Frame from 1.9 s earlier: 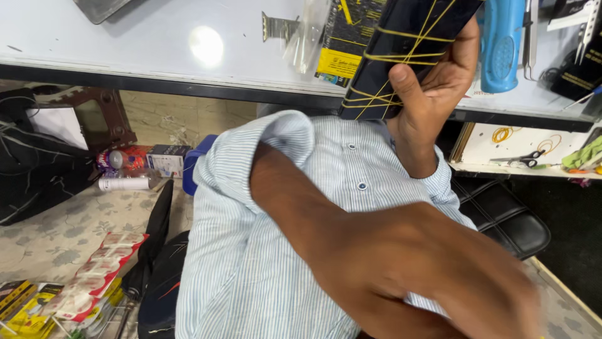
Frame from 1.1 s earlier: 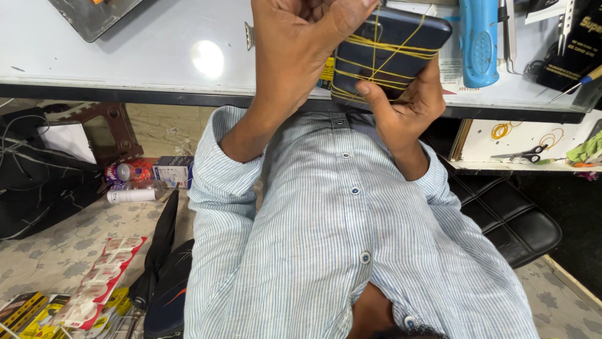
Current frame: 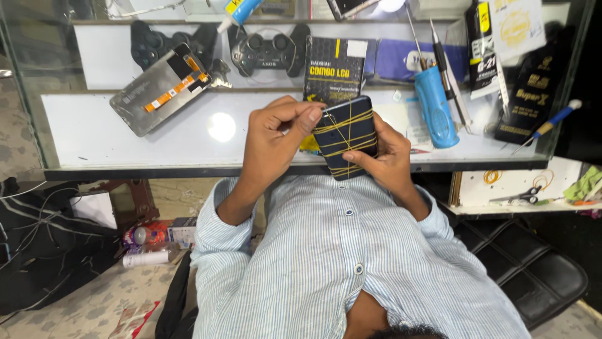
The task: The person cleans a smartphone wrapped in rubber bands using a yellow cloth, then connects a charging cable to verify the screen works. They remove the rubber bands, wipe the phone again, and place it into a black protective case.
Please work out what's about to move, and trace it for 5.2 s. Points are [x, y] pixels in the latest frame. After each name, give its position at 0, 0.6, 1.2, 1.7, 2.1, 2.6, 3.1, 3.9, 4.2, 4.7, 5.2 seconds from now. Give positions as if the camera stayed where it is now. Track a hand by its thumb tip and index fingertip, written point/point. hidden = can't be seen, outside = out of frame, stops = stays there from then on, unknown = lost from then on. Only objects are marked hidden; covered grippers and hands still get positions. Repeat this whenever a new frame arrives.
dark smartphone wrapped in rubber bands: [345, 137] [337, 138] [349, 145] [332, 131] [332, 115] [358, 95] [359, 115] [367, 113] [340, 100] [338, 93] [338, 93]
left hand: [316, 113]/[323, 106] [314, 103]/[314, 109] [334, 147]/[331, 86] [321, 112]/[302, 72] [325, 99]/[295, 65] [322, 98]/[314, 78] [319, 117]/[311, 95] [326, 137]/[325, 122] [324, 145]/[322, 135] [313, 150]/[316, 139] [321, 154]/[323, 147]
right hand: [344, 154]/[358, 107] [337, 151]/[349, 104] [355, 147]/[337, 105] [340, 127]/[324, 103] [355, 151]/[331, 125] [384, 117]/[404, 97] [389, 113]/[405, 110] [376, 140]/[377, 134] [340, 134]/[335, 122] [463, 113]/[477, 94] [519, 88]/[528, 92]

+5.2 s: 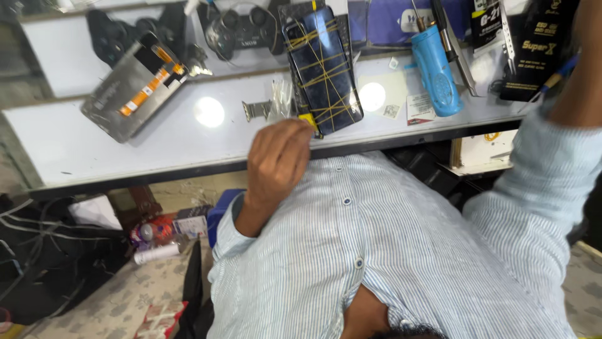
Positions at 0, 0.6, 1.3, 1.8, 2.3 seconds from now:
left hand: [310, 135]/[310, 128] [348, 163]/[345, 140] [536, 181]/[546, 174] outside outside
right hand: [536, 21]/[547, 25] [341, 151]/[337, 150] [531, 182]/[535, 181] outside outside

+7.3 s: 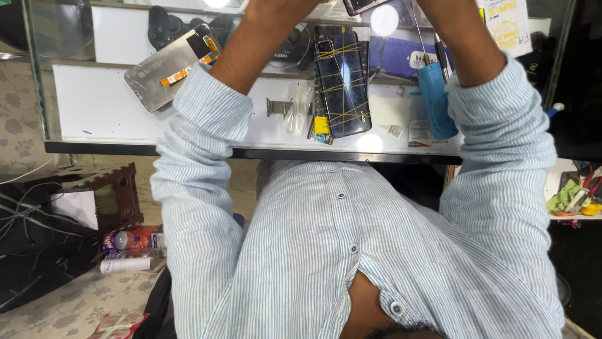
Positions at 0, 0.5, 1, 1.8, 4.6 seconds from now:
yellow cloth: hidden [414, 39] [389, 66] hidden hidden

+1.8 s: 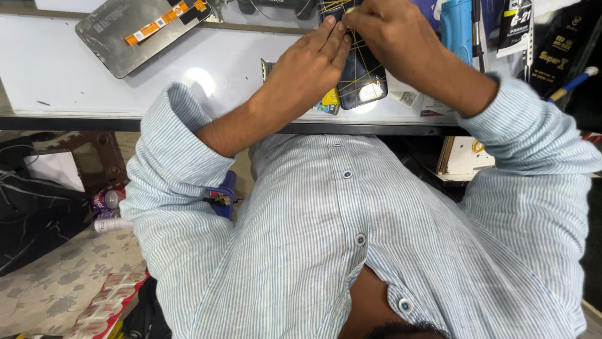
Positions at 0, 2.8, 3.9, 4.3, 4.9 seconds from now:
dark smartphone wrapped in rubber bands: [357, 55] [357, 55] [334, 49] [314, 53] [342, 44]
yellow cloth: hidden hidden [367, 81] [390, 81] [338, 96]
left hand: [327, 57]/[344, 30] [331, 78]/[335, 28] [340, 77]/[318, 44] [336, 76]/[322, 46] [341, 80]/[329, 52]
right hand: [362, 17]/[355, 13] [428, 47]/[424, 46] [361, 80]/[364, 74] [379, 74]/[386, 70] [354, 88]/[353, 85]

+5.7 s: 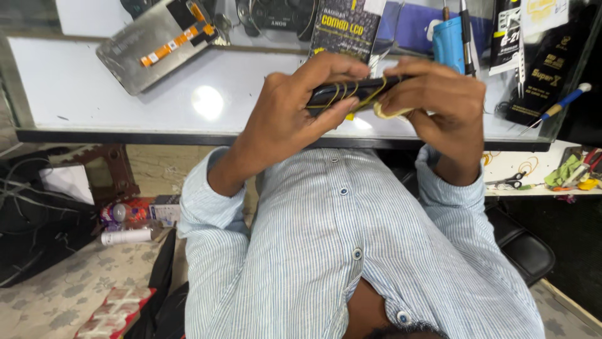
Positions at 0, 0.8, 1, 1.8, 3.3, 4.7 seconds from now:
dark smartphone wrapped in rubber bands: [357, 92] [327, 107] [325, 115] [334, 123] [341, 126] [334, 132]
yellow cloth: [388, 110] [402, 101] [386, 118] [398, 85] [413, 88] [363, 89]
left hand: [352, 102]/[355, 67] [332, 88]/[324, 67] [337, 94]/[325, 69] [355, 109]/[347, 89] [364, 123]/[351, 102] [360, 114]/[345, 94]
right hand: [410, 100]/[391, 101] [385, 104]/[394, 95] [373, 110]/[383, 101] [372, 77]/[381, 65] [378, 98]/[388, 83] [344, 109]/[344, 86]

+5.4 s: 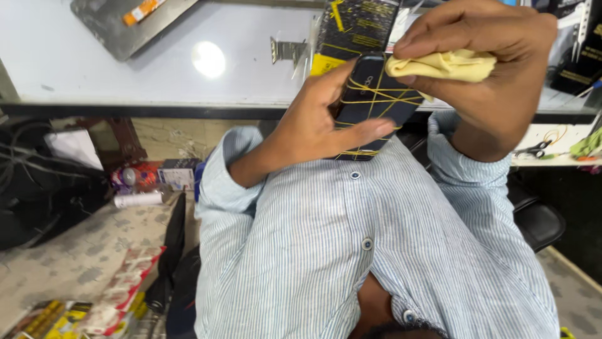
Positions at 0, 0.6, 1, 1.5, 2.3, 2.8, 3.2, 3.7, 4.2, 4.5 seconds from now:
dark smartphone wrapped in rubber bands: [374, 108] [378, 83] [377, 68] [342, 98] [390, 99] [370, 17] [386, 70] [372, 120] [356, 131] [279, 193]
yellow cloth: [440, 66] [502, 63] [499, 72] [396, 100] outside stops
left hand: [387, 131]/[388, 86] [323, 113]/[321, 73] [322, 98]/[316, 74] [336, 113]/[334, 82] [353, 159]/[362, 152] [330, 71]/[321, 8] [355, 92]/[358, 52] [349, 143]/[333, 108] [336, 173]/[305, 142] [265, 223]/[225, 208]
right hand: [400, 78]/[413, 52] [479, 49]/[515, 37] [484, 66]/[507, 61] [344, 99]/[350, 83] [475, 126]/outside [421, 65]/[453, 5] [454, 96]/[397, 65] [428, 86]/[366, 116] [407, 76]/[339, 93] [311, 146]/[262, 166]

